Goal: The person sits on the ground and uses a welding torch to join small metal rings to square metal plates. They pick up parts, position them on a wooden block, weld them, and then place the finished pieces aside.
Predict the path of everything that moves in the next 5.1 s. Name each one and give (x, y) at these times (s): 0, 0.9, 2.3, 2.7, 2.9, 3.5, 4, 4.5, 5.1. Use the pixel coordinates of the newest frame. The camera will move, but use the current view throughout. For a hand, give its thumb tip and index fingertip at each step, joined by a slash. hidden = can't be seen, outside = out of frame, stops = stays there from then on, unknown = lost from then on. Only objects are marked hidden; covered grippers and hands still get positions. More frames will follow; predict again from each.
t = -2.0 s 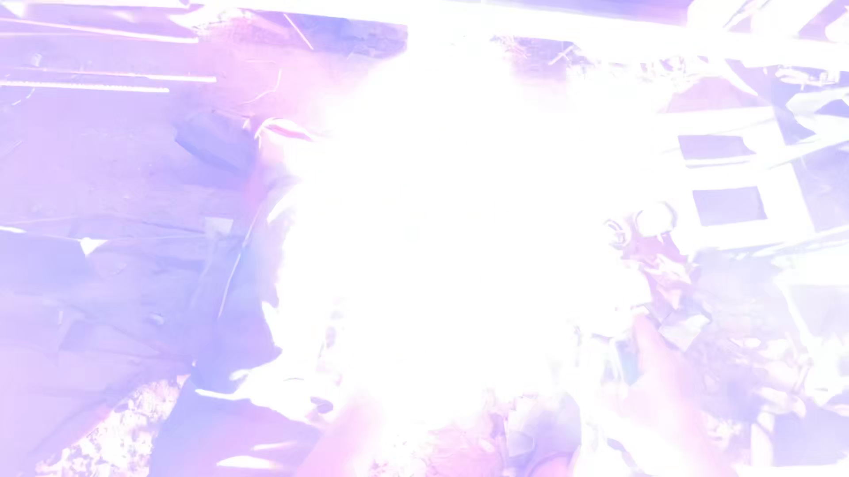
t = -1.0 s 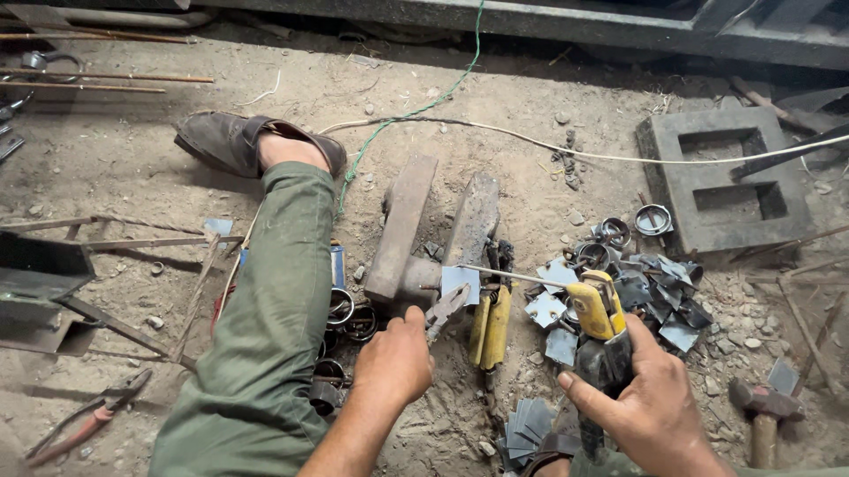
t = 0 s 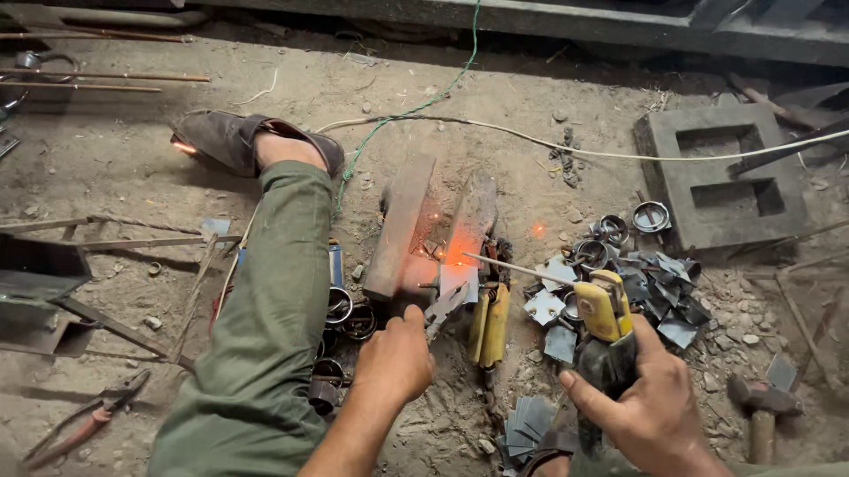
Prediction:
yellow and black welding electrode holder with rod: (604, 331) (598, 332) (600, 334) (600, 334) (623, 333) (600, 336) (599, 337) (614, 337) (598, 340)
right hand: (569, 377)/(596, 334) (563, 375)/(603, 321) (561, 374)/(590, 327) (566, 381)/(594, 342) (579, 371)/(612, 329) (561, 376)/(591, 323) (562, 381)/(592, 334) (568, 374)/(604, 331) (557, 379)/(588, 330)

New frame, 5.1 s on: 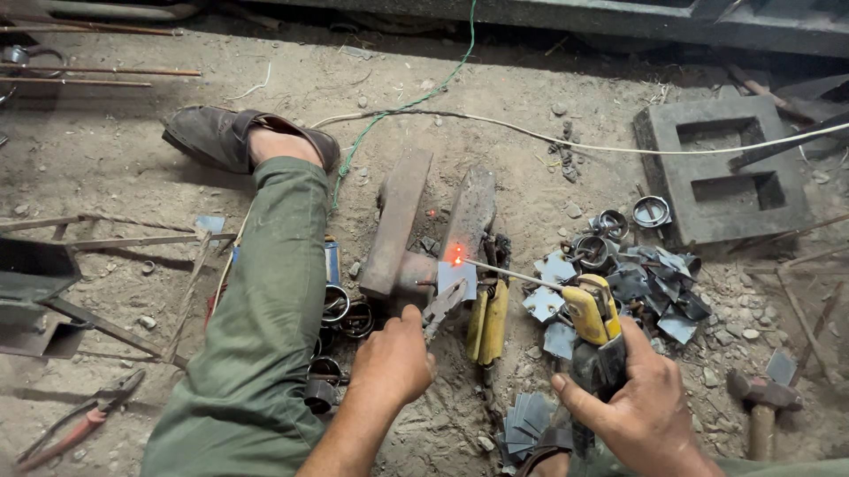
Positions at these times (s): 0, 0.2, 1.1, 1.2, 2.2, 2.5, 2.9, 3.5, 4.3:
yellow and black welding electrode holder with rod: (596, 335) (596, 336) (630, 389) (620, 388) (604, 379) (626, 385) (609, 394) (555, 390) (550, 388)
grey metal pliers: (440, 307) (437, 309) (439, 314) (439, 313) (430, 311) (430, 313) (426, 320) stops
left hand: (427, 358)/(408, 329) (417, 351)/(408, 327) (429, 360)/(407, 333) (429, 359)/(407, 331) (425, 347)/(401, 329) (420, 359)/(399, 333) (419, 366)/(393, 342) (411, 365)/(392, 343) (400, 364)/(390, 341)
right hand: (555, 375)/(586, 326) (561, 381)/(587, 335) (584, 418)/(619, 368) (574, 418)/(609, 370) (570, 415)/(589, 362) (577, 411)/(608, 373) (562, 424)/(597, 371) (520, 419)/(540, 365) (519, 420)/(535, 365)

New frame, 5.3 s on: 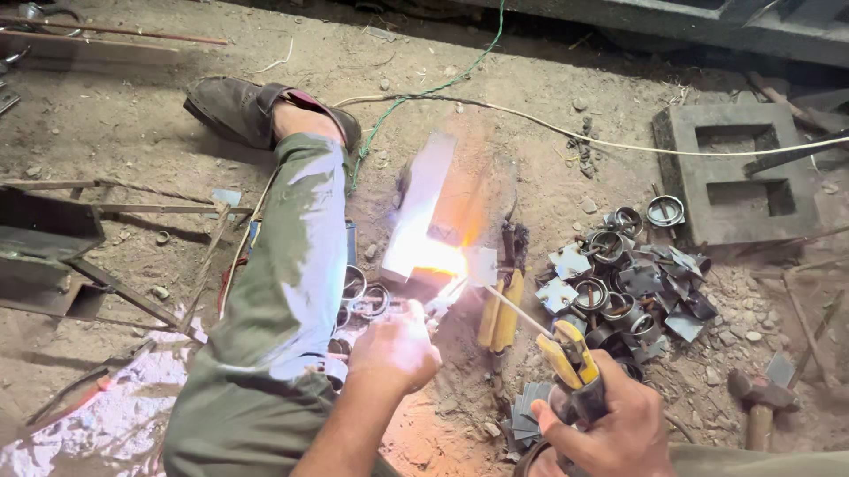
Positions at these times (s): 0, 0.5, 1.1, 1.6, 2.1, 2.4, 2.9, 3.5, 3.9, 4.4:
yellow and black welding electrode holder with rod: (574, 375) (616, 378) (614, 415) (598, 411) (611, 410) (599, 412) (596, 405) (598, 409) (604, 407) (592, 407)
right hand: (536, 403)/(558, 352) (567, 401)/(599, 356) (579, 438)/(606, 382) (561, 437)/(589, 374) (569, 434)/(602, 376) (561, 437)/(588, 376) (558, 436)/(582, 376) (563, 438)/(588, 378) (566, 434)/(594, 373) (559, 437)/(584, 377)

